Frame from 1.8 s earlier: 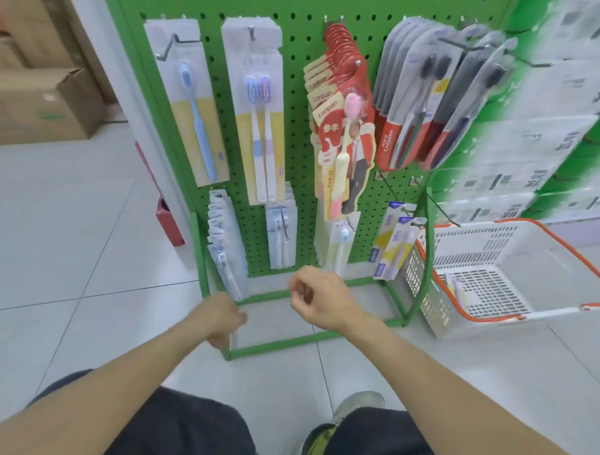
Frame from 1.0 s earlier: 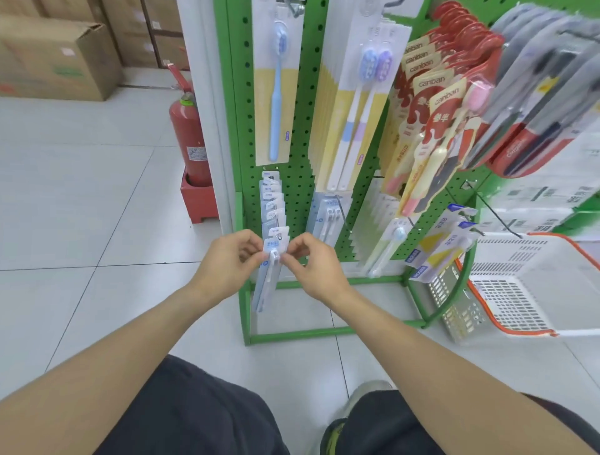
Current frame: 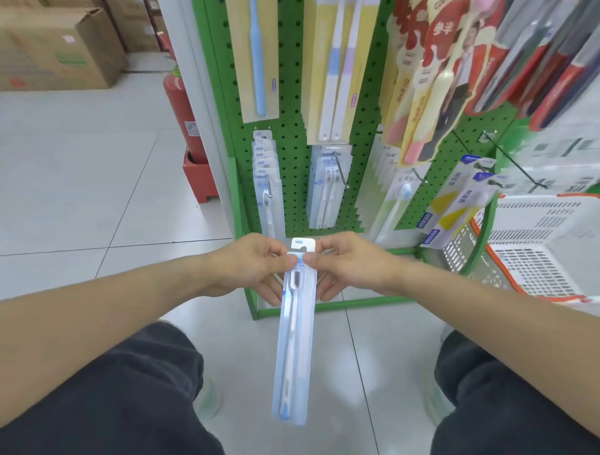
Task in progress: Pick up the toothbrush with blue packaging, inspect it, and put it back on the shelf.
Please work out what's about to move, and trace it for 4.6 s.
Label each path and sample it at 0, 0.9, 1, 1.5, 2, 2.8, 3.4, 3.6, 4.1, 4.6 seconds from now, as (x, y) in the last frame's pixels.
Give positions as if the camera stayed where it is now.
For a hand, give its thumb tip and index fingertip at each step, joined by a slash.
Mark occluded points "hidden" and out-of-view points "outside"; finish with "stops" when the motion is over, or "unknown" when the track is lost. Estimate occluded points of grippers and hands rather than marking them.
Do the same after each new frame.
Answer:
blue-packaged toothbrush with blue tip: (294, 333) (311, 320) (314, 313) (322, 299) (320, 294) (314, 282) (312, 259) (317, 258) (326, 270) (304, 277)
left hand: (299, 260)/(293, 275) (305, 254)/(307, 269) (304, 250)/(306, 264) (303, 243)/(307, 254) (310, 241)/(304, 246) (309, 253)/(308, 264) (316, 283)/(314, 279) (311, 305)/(319, 280) (322, 299)/(316, 256) (300, 287)/(310, 270)
right hand: (302, 259)/(307, 269) (315, 271)/(312, 256) (310, 276)/(307, 260) (317, 271)/(320, 266) (314, 271)/(320, 273) (316, 296)/(305, 289) (319, 295)/(305, 274) (315, 270)/(309, 273) (318, 261)/(327, 251) (318, 246)/(330, 250)

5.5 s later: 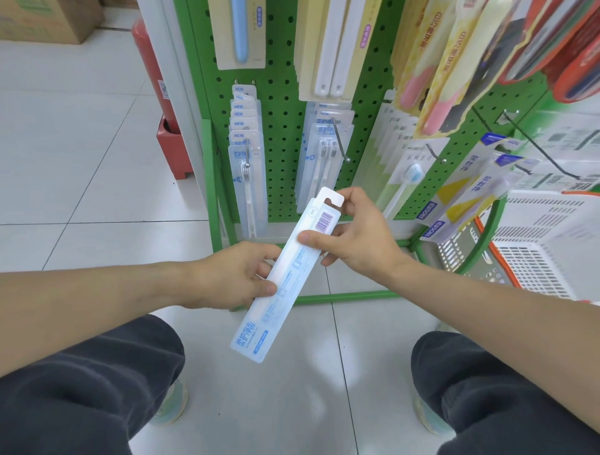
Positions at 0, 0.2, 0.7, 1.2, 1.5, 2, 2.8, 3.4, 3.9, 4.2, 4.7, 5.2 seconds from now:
blue-packaged toothbrush with blue tip: (289, 274) (290, 269) (281, 291) (281, 255) (245, 225) (239, 214) (231, 196) (230, 195) (246, 187) stops
blue-packaged toothbrush with pink tip: (249, 189) (249, 189) (249, 189) (249, 189) (249, 189) (249, 189) (249, 189) (275, 187) (284, 263) (276, 286) (306, 313) (304, 313)
left hand: (275, 287)/(294, 272) (281, 295)/(294, 275) (293, 286)/(268, 318) (290, 276)/(300, 239) (256, 230)/(274, 223) (259, 209)/(263, 193) (236, 196)/(237, 191) (238, 193)/(239, 191) (237, 238)/(219, 258) (267, 254)/(284, 252) (300, 242)/(314, 256) (294, 220)/(307, 239)
right hand: (301, 239)/(330, 210) (307, 226)/(332, 207) (308, 225)/(330, 221) (291, 240)/(289, 227) (259, 219)/(271, 195) (241, 199)/(257, 178) (255, 158)/(264, 148) (272, 148)/(278, 152) (284, 218)/(283, 221) (280, 211)/(286, 228) (299, 211)/(305, 219) (303, 221)/(298, 203)

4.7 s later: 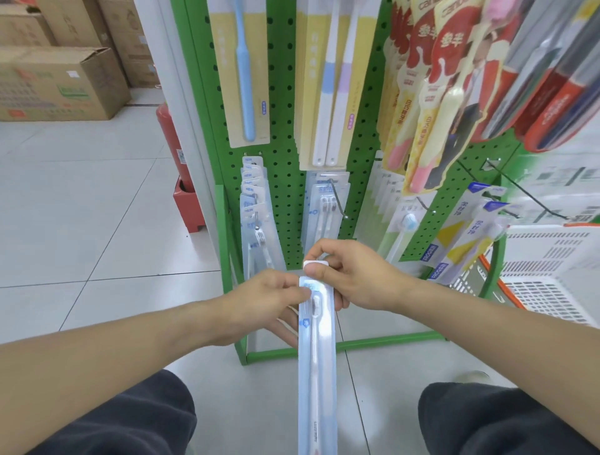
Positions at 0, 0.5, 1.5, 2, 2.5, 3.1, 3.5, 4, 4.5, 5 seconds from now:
blue-packaged toothbrush with pink tip: (317, 366) (320, 365) (315, 362) (289, 364) (297, 353) (297, 344) (304, 343) (305, 325) (300, 322) (300, 323)
left hand: (308, 294)/(321, 306) (301, 273)/(314, 290) (302, 289)/(310, 291) (300, 306)/(299, 320) (303, 319)/(309, 307) (300, 323)/(313, 314) (307, 356)/(313, 340) (298, 346)/(310, 331) (308, 375)/(307, 326) (313, 374)/(314, 312)
right hand: (305, 265)/(311, 271) (309, 274)/(304, 256) (307, 292)/(310, 285) (307, 295)/(315, 285) (315, 314)/(315, 283) (297, 297)/(325, 282) (311, 293)/(320, 286) (310, 318)/(312, 307) (296, 312)/(300, 324) (297, 319)/(299, 317)

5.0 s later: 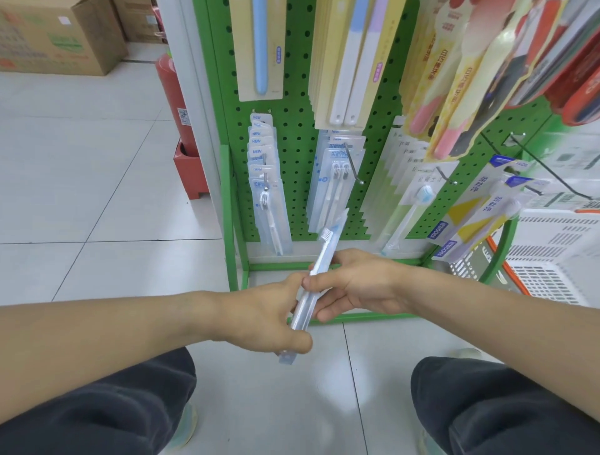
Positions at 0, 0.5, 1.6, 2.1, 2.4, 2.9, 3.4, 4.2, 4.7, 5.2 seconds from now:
blue-packaged toothbrush with pink tip: (313, 286) (313, 269) (292, 303) (288, 293) (299, 259) (279, 262) (273, 256) (257, 228) stops
left hand: (317, 341)/(320, 281) (312, 313)/(324, 285) (313, 294)/(314, 288) (319, 291)/(312, 238) (289, 269)/(308, 266) (283, 259)/(289, 256) (270, 211)/(276, 207) (258, 194)/(252, 204) (256, 192)/(250, 202) (260, 189)/(252, 204)
right hand: (303, 287)/(304, 285) (306, 279)/(310, 258) (323, 247)/(331, 236) (326, 229)/(332, 236) (314, 242)/(315, 235) (290, 229)/(294, 229) (278, 215)/(280, 215) (287, 182)/(276, 150) (280, 174)/(278, 178) (299, 176)/(299, 182)

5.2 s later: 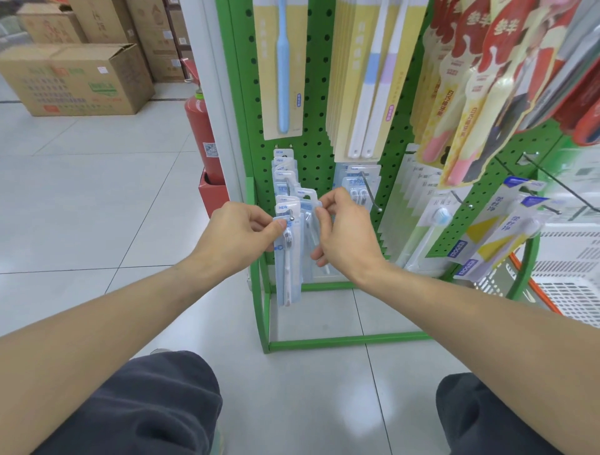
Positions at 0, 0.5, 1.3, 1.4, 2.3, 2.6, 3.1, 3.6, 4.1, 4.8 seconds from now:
blue-packaged toothbrush with green tip: (314, 235) (330, 299) (328, 364) (318, 347) (336, 356) (332, 359) (311, 336) (320, 312) (329, 312) (325, 297)
left hand: (285, 218)/(278, 232) (293, 255)/(276, 286) (326, 265)/(316, 286) (329, 268)/(325, 293) (325, 282)/(330, 289) (321, 278)/(330, 296) (326, 300)/(336, 302) (321, 278)/(328, 284) (317, 320)/(324, 318) (317, 344)/(329, 323)
right hand: (321, 205)/(321, 210) (339, 254)/(340, 257) (325, 269)/(331, 286) (331, 259)/(337, 275) (341, 286)/(326, 278) (327, 286)/(332, 282) (326, 278)/(337, 267) (324, 278)/(343, 263) (332, 286)/(335, 277) (325, 304)/(332, 288)

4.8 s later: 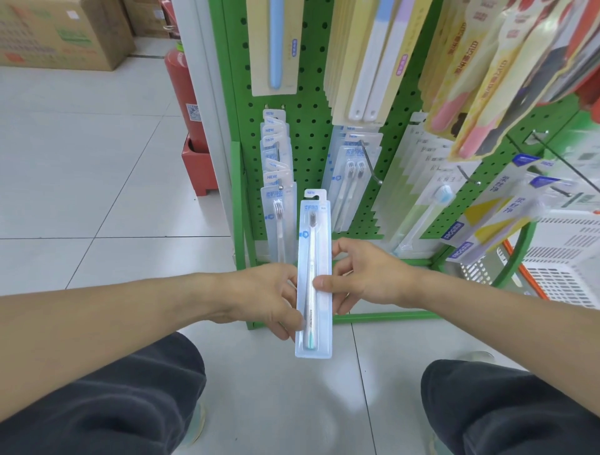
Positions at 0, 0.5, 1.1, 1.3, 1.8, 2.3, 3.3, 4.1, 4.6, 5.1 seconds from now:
blue-packaged toothbrush with green tip: (314, 276) (314, 269) (314, 273) (312, 275) (306, 270) (314, 278) (322, 267) (308, 275) (305, 262) (295, 252)
left hand: (303, 326)/(317, 304) (308, 317)/(322, 280) (308, 341)/(321, 306) (304, 339)/(316, 313) (297, 335)/(309, 306) (304, 318)/(319, 301) (321, 331)/(332, 298) (315, 279)/(335, 276) (305, 275)/(314, 268) (294, 255)/(301, 257)
right hand: (314, 283)/(322, 266) (310, 269)/(304, 270) (309, 274)/(306, 262) (308, 296)/(307, 264) (310, 308)/(307, 264) (319, 241)/(336, 243) (315, 257)/(321, 263) (317, 256)/(329, 254) (305, 242)/(320, 229) (294, 235)/(308, 227)

